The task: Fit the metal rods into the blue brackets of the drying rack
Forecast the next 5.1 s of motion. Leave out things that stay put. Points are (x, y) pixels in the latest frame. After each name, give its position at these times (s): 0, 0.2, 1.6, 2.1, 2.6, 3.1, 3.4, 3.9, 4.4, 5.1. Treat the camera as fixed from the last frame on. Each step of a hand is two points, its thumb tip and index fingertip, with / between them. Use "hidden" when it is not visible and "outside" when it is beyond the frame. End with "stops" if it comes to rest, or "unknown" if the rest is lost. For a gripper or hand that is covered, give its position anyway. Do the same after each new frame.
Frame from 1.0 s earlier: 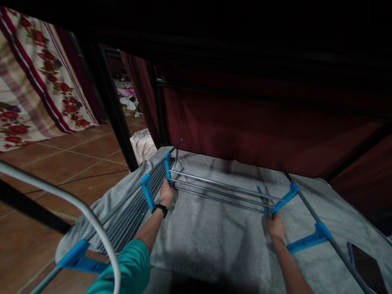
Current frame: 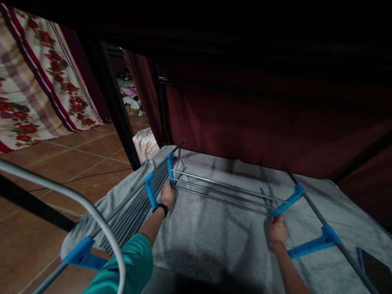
grey metal rod: hidden hidden hidden hidden (161, 133) (217, 176) (214, 206) (214, 222) (206, 223) (209, 234)
right hand: (273, 218)/(275, 217) (269, 218)/(276, 215) (253, 233)/(253, 224) (252, 234)/(252, 224) (253, 233)/(252, 224) (251, 230)/(250, 224) (251, 221)/(251, 217) (260, 210)/(260, 210) (261, 228)/(264, 235) (276, 253)/(277, 255)

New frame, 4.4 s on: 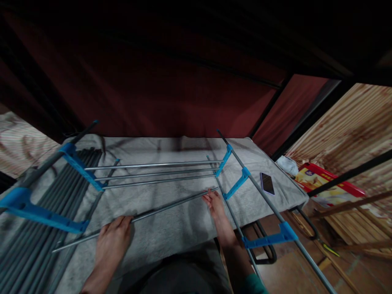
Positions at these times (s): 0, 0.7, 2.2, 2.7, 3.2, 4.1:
grey metal rod: (156, 211) (163, 218) (159, 218) (159, 217) (156, 220) (150, 205)
left hand: (126, 224)/(133, 219) (120, 232)/(131, 227) (80, 238)/(65, 243) unknown
right hand: (208, 190)/(211, 194) (220, 202)/(221, 203) (214, 198)/(216, 201) (212, 200)/(216, 202) (210, 204)/(212, 206) (203, 212)/(205, 209)

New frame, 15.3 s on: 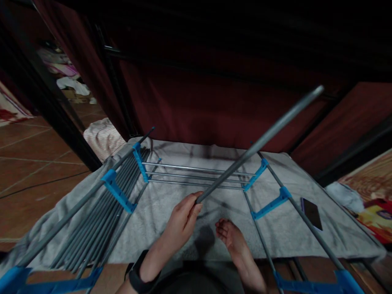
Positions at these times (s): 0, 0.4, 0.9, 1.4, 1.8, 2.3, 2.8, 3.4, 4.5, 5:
grey metal rod: (214, 186) (197, 205) (189, 210) (189, 211) (186, 210) (190, 208) stops
left hand: (201, 204)/(207, 199) (197, 207)/(202, 203) (191, 212)/(197, 209) (174, 215)/(179, 212) (162, 216)/(167, 215) (149, 217)/(152, 214) (143, 217)/(138, 215) (143, 214)/(138, 219) unknown
right hand: (222, 222)/(221, 223) (232, 208)/(231, 206) (229, 201)/(230, 200) (228, 200)/(231, 201) (231, 199)/(233, 200) (236, 199)/(239, 201) (236, 202)/(239, 204) (236, 203)/(238, 203) (237, 199)/(238, 198) (239, 200)/(237, 198)

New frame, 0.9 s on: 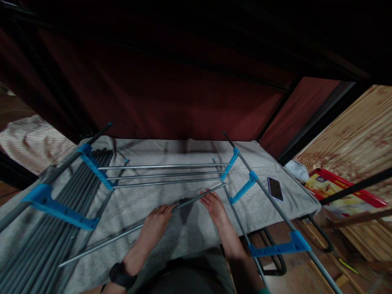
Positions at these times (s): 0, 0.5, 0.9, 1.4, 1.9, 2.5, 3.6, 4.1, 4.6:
left hand: (168, 213)/(176, 208) (149, 220)/(156, 216) (135, 225)/(141, 222) (118, 230)/(122, 226) (108, 233)/(101, 232) (109, 229)/(101, 237) unknown
right hand: (206, 194)/(208, 193) (206, 193)/(210, 194) (209, 191)/(211, 192) (214, 191)/(217, 192) (215, 193)/(218, 194) (215, 193)/(217, 193) (215, 190)/(216, 189) stops

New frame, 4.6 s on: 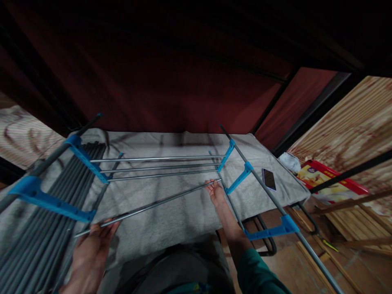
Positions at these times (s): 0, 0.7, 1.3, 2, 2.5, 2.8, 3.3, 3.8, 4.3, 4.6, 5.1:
grey metal rod: (164, 201) (160, 205) (165, 210) (162, 191) (143, 163) (169, 146) (165, 180) (163, 184) (166, 185) (166, 185) (170, 187)
right hand: (213, 180)/(213, 181) (212, 192)/(213, 193) (220, 207)/(220, 204) (210, 207)/(212, 204) (184, 210)/(182, 209) (197, 189)/(198, 187) (200, 179)/(201, 177) (209, 175)/(211, 177) (210, 174)/(215, 177) (211, 173)/(216, 176) (214, 178)/(215, 178)

